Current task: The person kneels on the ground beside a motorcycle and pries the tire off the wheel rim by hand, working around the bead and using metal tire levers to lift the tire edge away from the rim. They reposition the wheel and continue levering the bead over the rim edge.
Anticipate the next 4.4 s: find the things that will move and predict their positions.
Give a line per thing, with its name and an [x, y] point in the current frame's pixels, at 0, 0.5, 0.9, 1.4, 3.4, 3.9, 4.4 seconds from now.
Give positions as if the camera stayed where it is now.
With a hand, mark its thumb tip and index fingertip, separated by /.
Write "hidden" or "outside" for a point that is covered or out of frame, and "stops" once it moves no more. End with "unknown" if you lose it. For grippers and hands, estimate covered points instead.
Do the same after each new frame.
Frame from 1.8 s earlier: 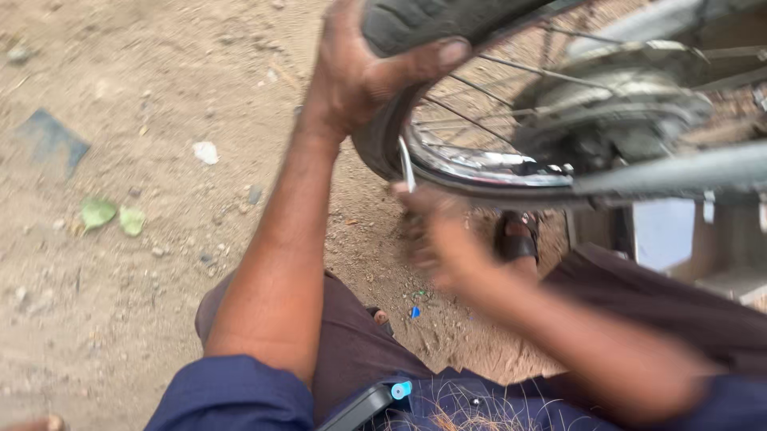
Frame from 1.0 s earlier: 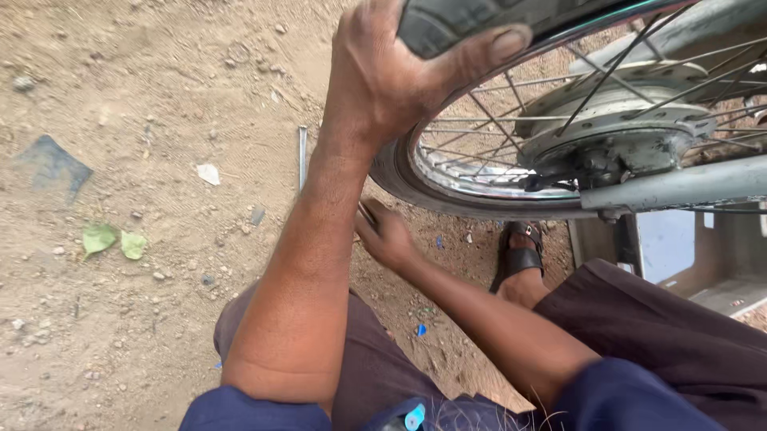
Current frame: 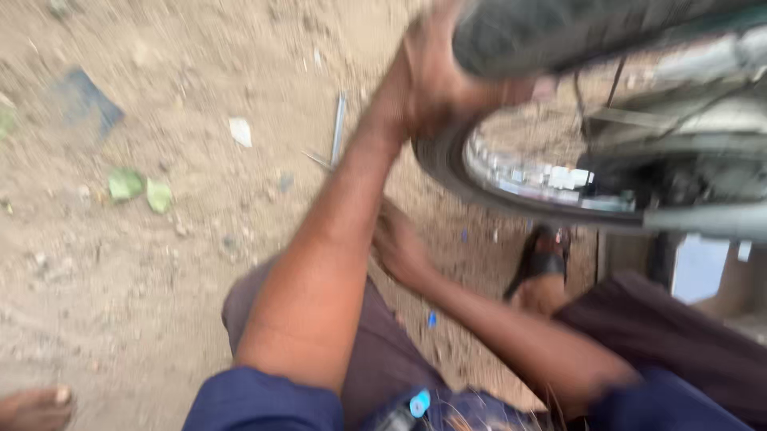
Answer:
spoked motorcycle wheel with tire: [720, 136] [711, 130] [723, 126] [729, 126] hidden [696, 117] [695, 115]
short steel tire lever: [326, 165] [490, 187] [401, 177] [617, 277] [448, 214] [488, 173] [422, 173]
right hand: [368, 213]/[366, 205] [492, 204]/[492, 205] [366, 157]/[363, 175] [635, 323]/[648, 265] [436, 222]/[439, 213] [488, 188]/[483, 188] [381, 159]/[376, 163]

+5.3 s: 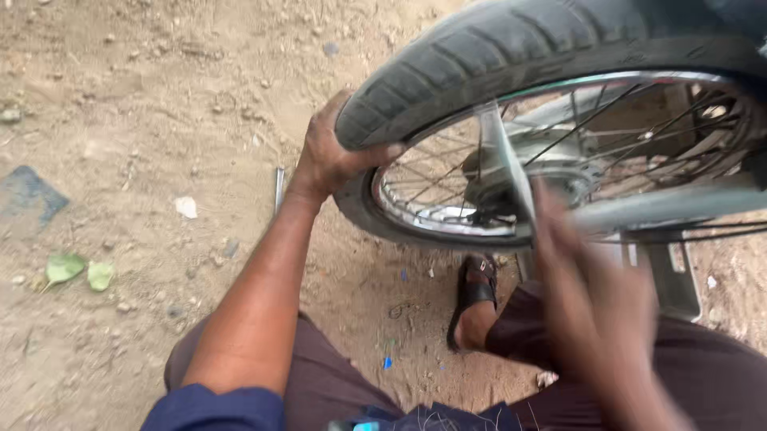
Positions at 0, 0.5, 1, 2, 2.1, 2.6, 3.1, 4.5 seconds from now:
spoked motorcycle wheel with tire: [539, 156] [538, 157] [527, 162] [522, 160] [515, 161] [536, 160] [537, 164] [474, 151]
short steel tire lever: [513, 174] [639, 137] [419, 207] [347, 215] [343, 210] [425, 282] [614, 164] [270, 230]
left hand: [398, 151]/[378, 100] [405, 146]/[382, 88] [414, 152]/[387, 92] [424, 133]/[396, 74] [432, 135]/[400, 82] [405, 144]/[386, 87] [405, 142]/[385, 91] [404, 146]/[385, 84]
right hand: [526, 228]/[523, 187] [627, 205]/[602, 206] [431, 219]/[445, 232] [294, 232]/[290, 236] [292, 229]/[286, 229] [444, 318]/[441, 274] [648, 222]/[631, 196] [296, 275]/[297, 262]

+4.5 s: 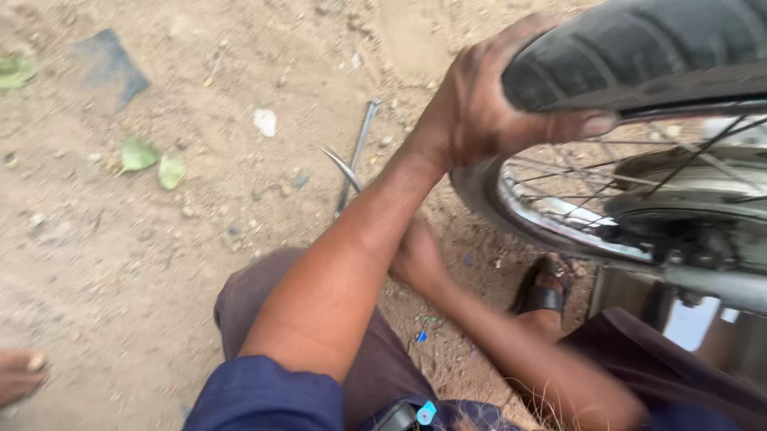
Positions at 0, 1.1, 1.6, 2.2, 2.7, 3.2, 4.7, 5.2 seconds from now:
spoked motorcycle wheel with tire: [695, 186] hidden [736, 194] [758, 194] outside outside [683, 222] [471, 278]
short steel tire lever: [350, 176] [418, 176] [438, 179] [463, 268] outside hidden [754, 327] [376, 289]
right hand: [366, 234]/[370, 218] [365, 164]/[352, 174] [406, 162]/[388, 185] [468, 305]/[480, 269] outside outside [678, 335]/[672, 337] [396, 313]/[401, 291]

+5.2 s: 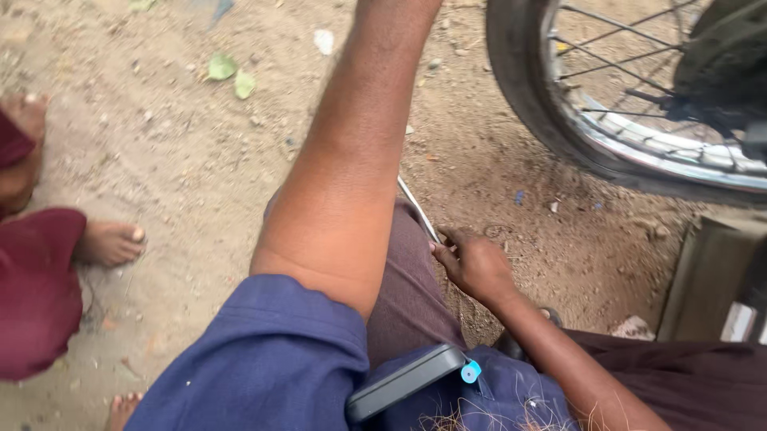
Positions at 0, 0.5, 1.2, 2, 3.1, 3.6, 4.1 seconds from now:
spoked motorcycle wheel with tire: [713, 72] [713, 72] [713, 72] [713, 72] outside outside outside
short steel tire lever: [419, 213] [393, 222] stops
long tire lever with reddish handle: hidden [322, 272] [353, 241] [601, 148] [485, 152] [369, 31] [474, 152]
right hand: [440, 247]/[448, 230] [492, 241]/[490, 224] [501, 241]/[504, 231] [578, 249]/[588, 217] [461, 213]/[453, 210] [323, 5]/[300, 30] [475, 191]/[487, 175]

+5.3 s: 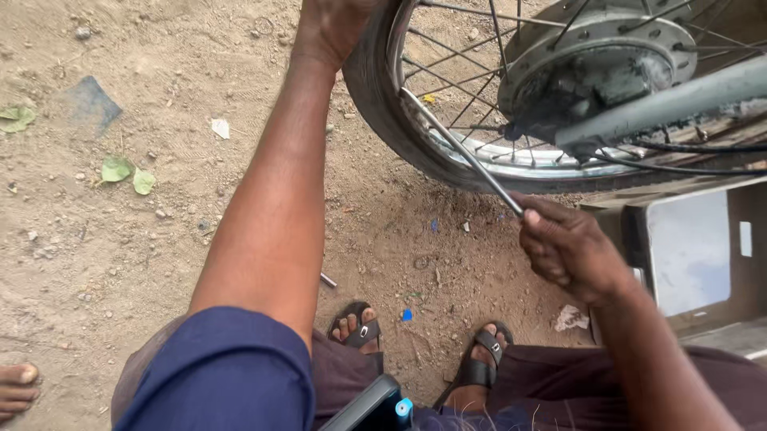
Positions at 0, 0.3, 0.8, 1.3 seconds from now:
long tire lever with reddish handle: [477, 165] [467, 146] [452, 154] [376, 92]
right hand: [536, 223]/[516, 210] [533, 177]/[518, 181] [501, 202]/[501, 220] [250, 198]/[239, 191]

